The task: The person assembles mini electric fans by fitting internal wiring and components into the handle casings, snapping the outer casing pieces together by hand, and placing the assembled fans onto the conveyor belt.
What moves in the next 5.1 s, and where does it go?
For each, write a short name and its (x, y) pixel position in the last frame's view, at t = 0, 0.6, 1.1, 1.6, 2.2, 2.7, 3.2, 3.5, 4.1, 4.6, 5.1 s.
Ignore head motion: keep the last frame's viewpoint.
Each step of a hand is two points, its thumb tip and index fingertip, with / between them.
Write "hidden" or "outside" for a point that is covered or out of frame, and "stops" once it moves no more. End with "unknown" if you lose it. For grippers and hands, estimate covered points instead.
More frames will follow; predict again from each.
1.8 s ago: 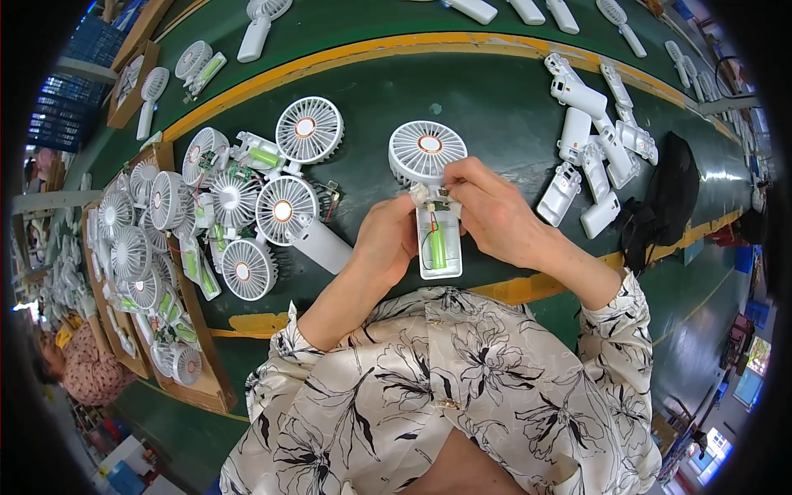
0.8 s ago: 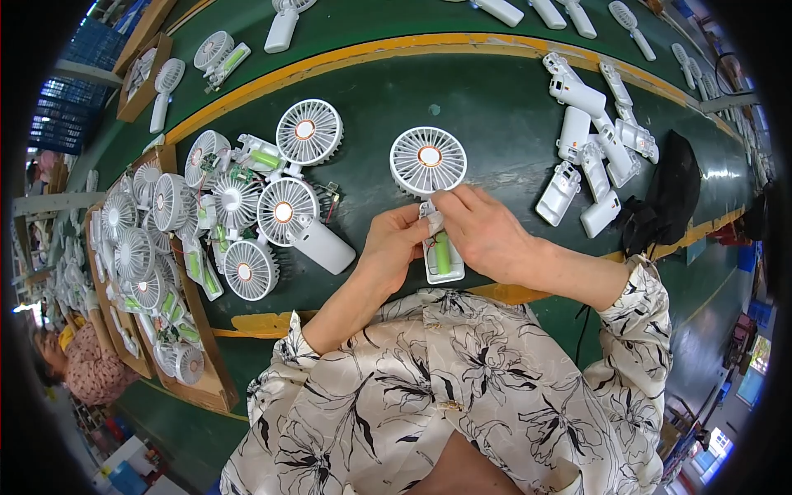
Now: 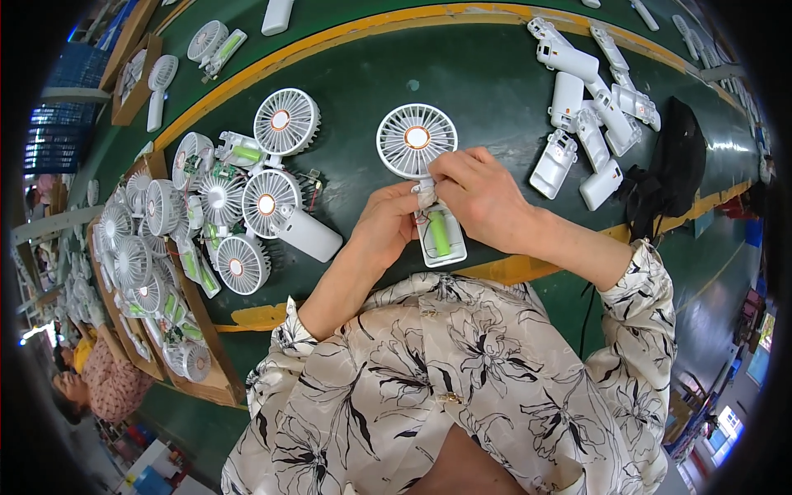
white mini fan with green battery: (423, 173) (377, 149) (383, 143) (388, 150) (398, 148) (418, 164) (408, 168) (408, 173) (400, 166) stops
white handle cover: (568, 59) (568, 59) (568, 59) (568, 59) (568, 59) (568, 59) (562, 56) (563, 55) (453, 213) (430, 205) (429, 208)
left hand: (427, 191)/(440, 185) (401, 167)/(407, 149) (401, 171)/(410, 161) (404, 176)/(412, 167) (408, 176)/(415, 169) (419, 189)/(428, 183) (417, 185)/(431, 181) (422, 187)/(434, 183) (408, 166)/(434, 174) (402, 163)/(433, 168) (425, 174)/(439, 178)
right hand: (453, 203)/(449, 196) (426, 200)/(443, 146) (433, 194)/(451, 125) (449, 199)/(453, 139) (448, 217)/(436, 182) (491, 166)/(476, 131) (582, 70)/(568, 48) (588, 72)/(570, 43) (470, 246)/(476, 193) (447, 234)/(455, 188) (442, 226)/(449, 190)

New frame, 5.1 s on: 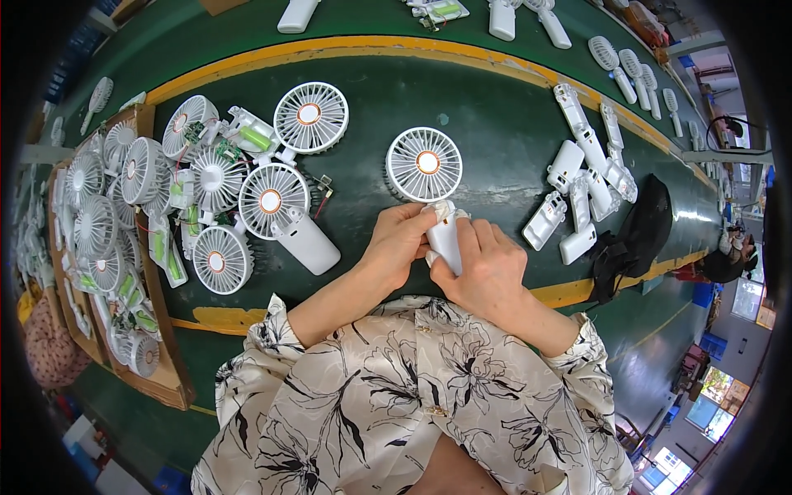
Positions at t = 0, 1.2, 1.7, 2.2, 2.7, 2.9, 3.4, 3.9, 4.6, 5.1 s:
white mini fan with green battery: (431, 196) (451, 185) (455, 185) (271, 2) outside stops
white mini fan with green battery: (437, 10) (437, 10) (437, 10) (437, 10) (437, 10) (508, 13) (496, 25) (481, 140) (471, 156) (440, 218)
white handle cover: (445, 240) (465, 236) (473, 243) (258, 46) outside stops
left hand: (438, 205)/(448, 212) (441, 221)/(449, 205) (440, 220)/(447, 195) (271, 37)/(266, 35) (279, 30)/(273, 15) (349, 207)/(364, 179) (409, 258)/(421, 233) (411, 229)/(416, 209) (445, 240)/(442, 222) (417, 215)/(426, 208)
right hand: (447, 258)/(462, 226) (434, 244)/(428, 232) (445, 247)/(422, 235) (449, 245)/(430, 234) (540, 85)/(544, 79) (524, 16)/(542, 10) (502, 22)/(521, 18) (518, 128)/(522, 113) (537, 153)/(512, 130) (510, 207)/(473, 188)

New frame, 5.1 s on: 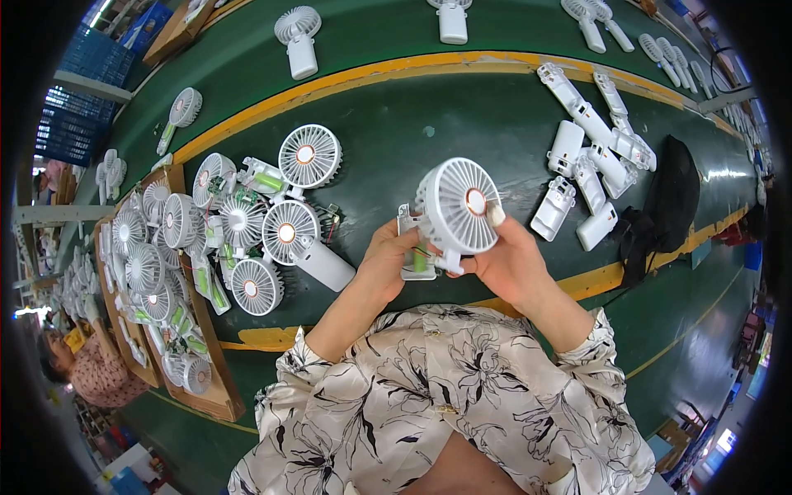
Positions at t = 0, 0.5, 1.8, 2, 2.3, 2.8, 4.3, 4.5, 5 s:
white mini fan with green battery: (448, 225) (443, 208) (413, 188) (413, 186) (404, 187) (411, 187) (418, 197) (422, 201) (423, 205)
left hand: (419, 226)/(429, 218) (436, 242)/(443, 223) (413, 210)/(419, 213) (414, 210)/(419, 210) (410, 205)/(420, 208) (402, 199)/(422, 201) (412, 215)/(429, 210) (415, 214)/(433, 213) (415, 208)/(433, 216)
right hand: (494, 203)/(460, 191) (464, 189)/(454, 167) (442, 223)/(443, 217) (440, 225)/(443, 218) (441, 216)/(442, 212) (448, 231)/(451, 216) (447, 251)/(446, 245) (450, 241)/(447, 234) (463, 222)/(453, 213)

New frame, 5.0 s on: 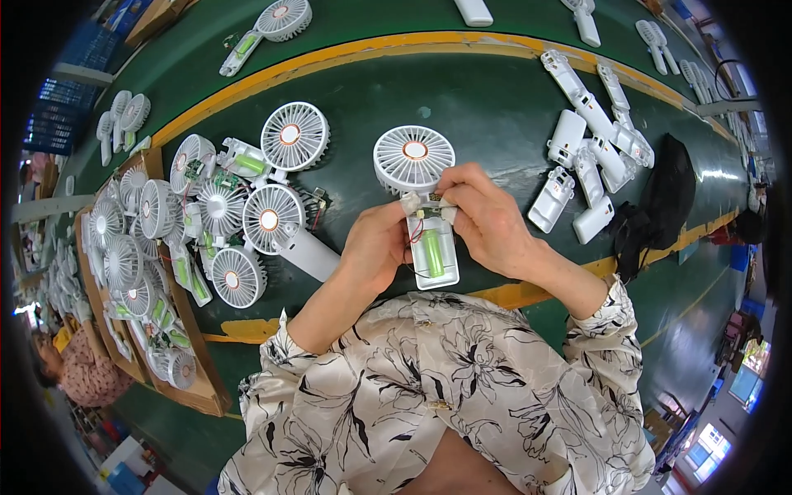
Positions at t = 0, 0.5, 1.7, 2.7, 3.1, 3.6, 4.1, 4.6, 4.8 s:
white mini fan with green battery: (421, 193) (421, 195) (423, 198) (376, 167) (372, 166) (402, 175) (411, 190) stops
white handle cover: (551, 199) (551, 199) (551, 199) (551, 199) (551, 199) (551, 199) (527, 192) (491, 200) (480, 230)
left hand: (408, 194)/(427, 203) (409, 198)/(431, 208) (424, 220)/(433, 219) (403, 183)/(411, 174) (398, 181)/(404, 167) (413, 194)/(423, 186) (419, 208)/(431, 201) (419, 207)/(431, 202) (411, 192)/(431, 199)
right hand: (460, 212)/(450, 202) (462, 213)/(448, 203) (449, 240)/(444, 222) (433, 241)/(450, 181) (412, 217)/(442, 161) (443, 235)/(456, 194) (517, 217)/(540, 182) (496, 224)/(509, 187) (481, 258)/(499, 210)

